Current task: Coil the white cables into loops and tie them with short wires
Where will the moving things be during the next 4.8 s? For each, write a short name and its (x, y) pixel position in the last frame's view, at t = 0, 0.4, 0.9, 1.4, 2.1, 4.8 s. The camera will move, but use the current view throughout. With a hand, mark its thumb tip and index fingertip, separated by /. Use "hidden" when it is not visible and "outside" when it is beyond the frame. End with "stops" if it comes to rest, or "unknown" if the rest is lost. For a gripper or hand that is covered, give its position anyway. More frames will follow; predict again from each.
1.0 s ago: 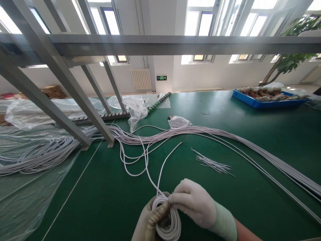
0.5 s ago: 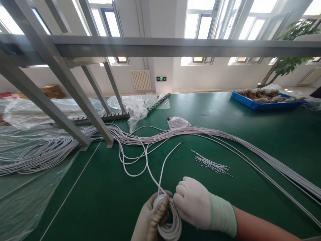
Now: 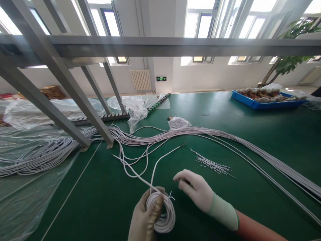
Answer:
coiled white cable: (162, 212) (165, 212) (166, 215) (161, 209) (159, 210) (160, 204)
left hand: (163, 189)/(164, 192) (176, 198)/(172, 197) (165, 190)/(166, 193) (164, 188)/(162, 190) (162, 189)/(161, 191) (151, 185)/(158, 178)
right hand: (177, 182)/(174, 185) (172, 201)/(181, 207) (173, 203)/(174, 202) (175, 187)/(170, 184) (172, 187)/(170, 191) (165, 204)/(158, 203)

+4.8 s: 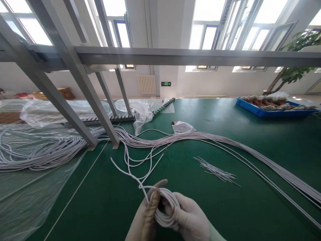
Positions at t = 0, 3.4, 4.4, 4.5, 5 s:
coiled white cable: (165, 208) (171, 216) (168, 213) (169, 214) (172, 221)
short white tie wire: hidden (175, 195) (169, 198) (170, 199) (173, 203)
left hand: (156, 188)/(163, 181) (163, 190)/(168, 195) (162, 196)/(167, 195) (163, 195)/(169, 193) (165, 197)/(169, 198)
right hand: (171, 207)/(163, 206) (176, 188)/(173, 188) (174, 202)/(167, 190) (176, 202)/(167, 193) (177, 198)/(175, 205)

